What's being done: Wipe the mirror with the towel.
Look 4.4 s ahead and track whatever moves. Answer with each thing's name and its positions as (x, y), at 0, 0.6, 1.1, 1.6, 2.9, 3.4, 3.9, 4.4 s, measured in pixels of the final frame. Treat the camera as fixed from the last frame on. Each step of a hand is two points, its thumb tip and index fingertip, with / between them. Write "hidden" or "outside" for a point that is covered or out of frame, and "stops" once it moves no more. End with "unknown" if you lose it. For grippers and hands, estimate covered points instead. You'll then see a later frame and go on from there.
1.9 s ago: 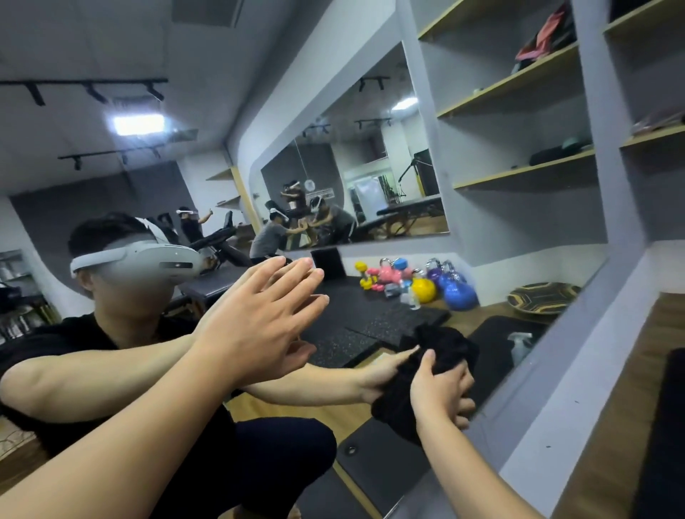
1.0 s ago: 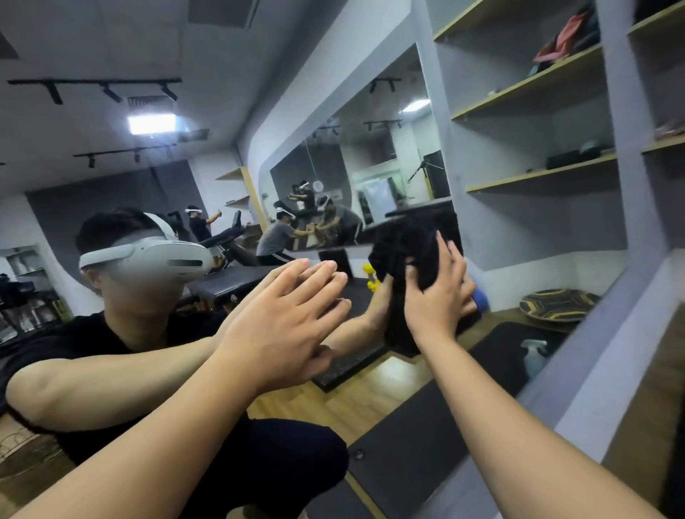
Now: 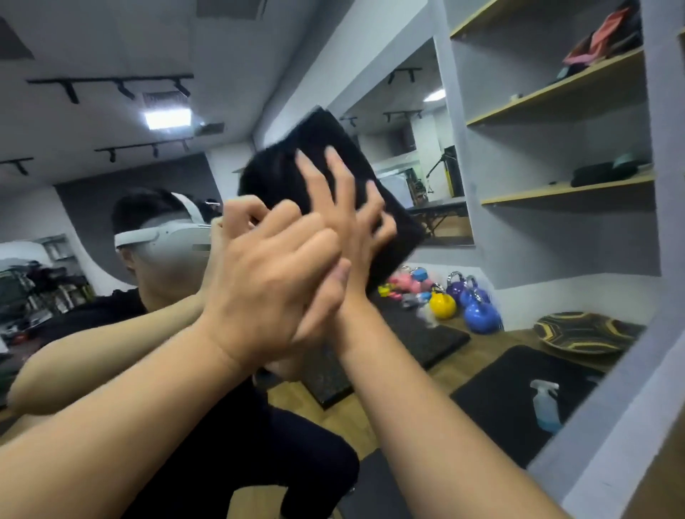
black towel: (337, 193) (477, 435) (392, 188) (474, 405) (472, 397) (417, 235) (493, 472) (436, 318)
left hand: (342, 246)/(314, 266) (348, 337)/(334, 330) (347, 334)/(328, 335) (346, 341)/(338, 324) (377, 364)/(365, 337) (377, 361)/(363, 343) (424, 397)/(418, 378) (432, 401)/(426, 373)
right hand: (314, 198)/(323, 148) (463, 414)/(477, 436) (351, 171)/(375, 138) (456, 403)/(486, 390) (458, 377)/(490, 366) (386, 248)/(407, 202) (487, 460)/(516, 452) (416, 338)/(426, 301)

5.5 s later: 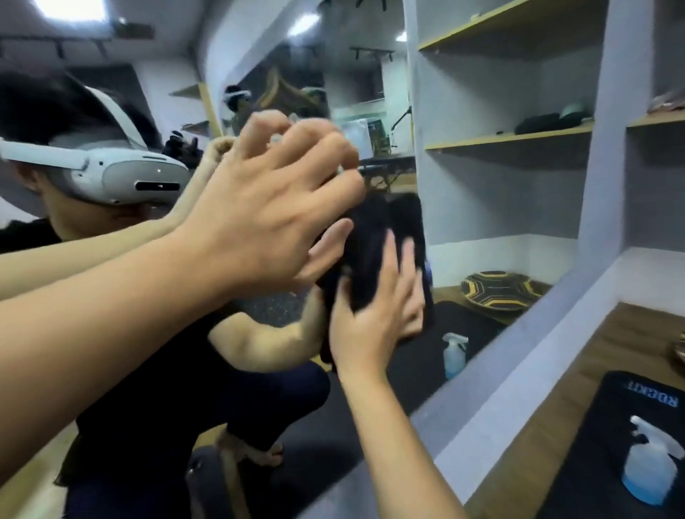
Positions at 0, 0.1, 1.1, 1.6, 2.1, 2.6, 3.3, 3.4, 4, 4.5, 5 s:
black towel: (383, 262) (398, 342) (392, 43) (445, 371) (454, 98) (439, 91) (444, 305) (436, 243) (432, 280) (442, 352) (474, 324)
left hand: (342, 213)/(328, 186) (349, 256)/(338, 234) (333, 205)/(320, 192) (373, 195)/(360, 183) (379, 194)/(360, 183) (377, 196)/(361, 186) (369, 198)/(355, 184) (366, 203)/(357, 186) (365, 204)/(360, 188) (376, 209)/(366, 189) (424, 198)/(403, 169)
right hand: (342, 271)/(389, 232) (379, 347)/(424, 328) (345, 58)/outside (437, 347)/(453, 365) (426, 73)/(466, 48) (411, 87)/(448, 46) (448, 285)/(474, 289) (424, 223)/(456, 209) (423, 268)/(459, 249) (445, 327)/(475, 334) (484, 309)/(499, 323)

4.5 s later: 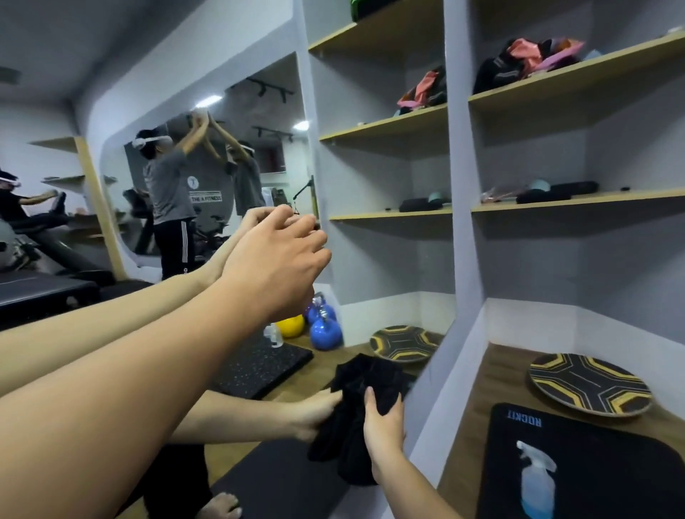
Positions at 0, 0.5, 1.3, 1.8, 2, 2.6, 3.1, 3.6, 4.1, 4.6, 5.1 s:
black towel: (369, 412) (392, 379) (405, 232) (413, 358) (412, 277) (408, 182) (418, 355) (423, 287) (385, 99) (427, 278) (431, 283)
left hand: (310, 279)/(299, 261) (346, 267)/(327, 242) (390, 233)/(383, 226) (386, 254)/(376, 245) (384, 258)/(389, 240) (382, 254)/(380, 232) (387, 250)/(372, 235) (394, 241)/(392, 231) (390, 244)/(390, 229) (408, 233)/(406, 222) (405, 230)/(398, 216)
right hand: (370, 386)/(396, 389) (399, 364)/(412, 375) (379, 233)/(402, 206) (415, 347)/(427, 349) (402, 266)/(416, 254) (395, 176)/(412, 154) (419, 341)/(433, 345) (421, 274)/(432, 270) (370, 98)/(381, 61) (423, 272)/(438, 262) (431, 269)/(442, 267)

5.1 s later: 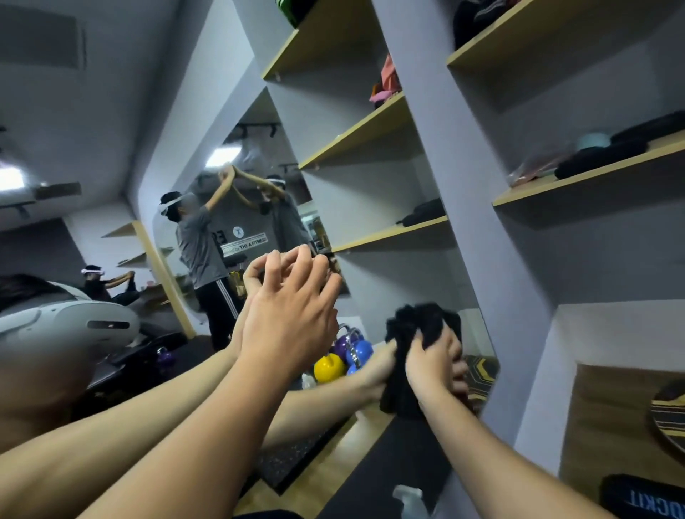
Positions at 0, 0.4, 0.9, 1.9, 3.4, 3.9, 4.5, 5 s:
black towel: (425, 351) (244, 116) (417, 333) (317, 132) hidden (342, 413) (227, 345) outside
left hand: (326, 307)/(313, 284) (320, 310)/(314, 289) (341, 301)/(326, 286) (358, 312)/(348, 298) unknown
right hand: (419, 332)/(440, 321) (208, 122)/(206, 65) (409, 319)/(428, 298) (286, 144)/(291, 92) unknown

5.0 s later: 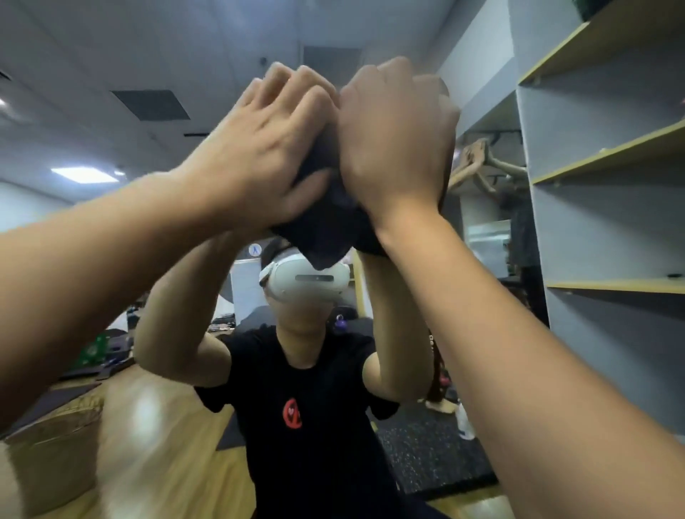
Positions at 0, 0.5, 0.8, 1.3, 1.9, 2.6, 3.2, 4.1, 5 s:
black towel: (342, 177) (339, 292) (266, 148) (233, 277) (243, 488) outside outside outside outside
left hand: (330, 164)/(321, 121) (317, 318)/(309, 281) (242, 112)/(223, 72) (207, 276)/(186, 249) (207, 510)/(186, 485) outside outside outside outside
right hand: (356, 90)/(363, 105) (319, 291)/(320, 259) (241, 79)/(254, 75) (213, 256)/(228, 240) (212, 496)/(224, 437) outside outside outside outside

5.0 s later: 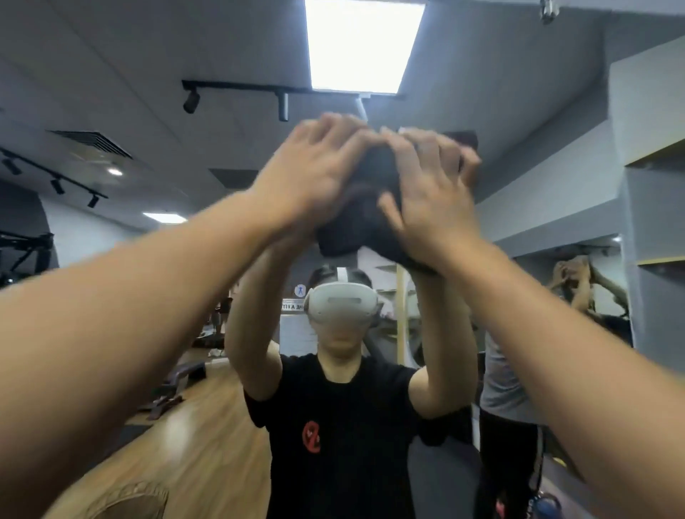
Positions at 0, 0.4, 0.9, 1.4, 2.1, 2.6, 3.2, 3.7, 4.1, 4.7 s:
black towel: (385, 198) (379, 132) (334, 208) (239, 331) (132, 232) outside outside outside outside outside
left hand: (371, 181)/(370, 138) (355, 111)/(357, 73) (308, 204)/(312, 169) (226, 330)/(229, 290) (111, 232)/(111, 194) outside outside outside outside outside
right hand: (385, 192)/(391, 133) (370, 114)/(380, 78) (320, 215)/(334, 162) (231, 348)/(254, 279) (106, 244)/(141, 189) outside outside outside outside outside

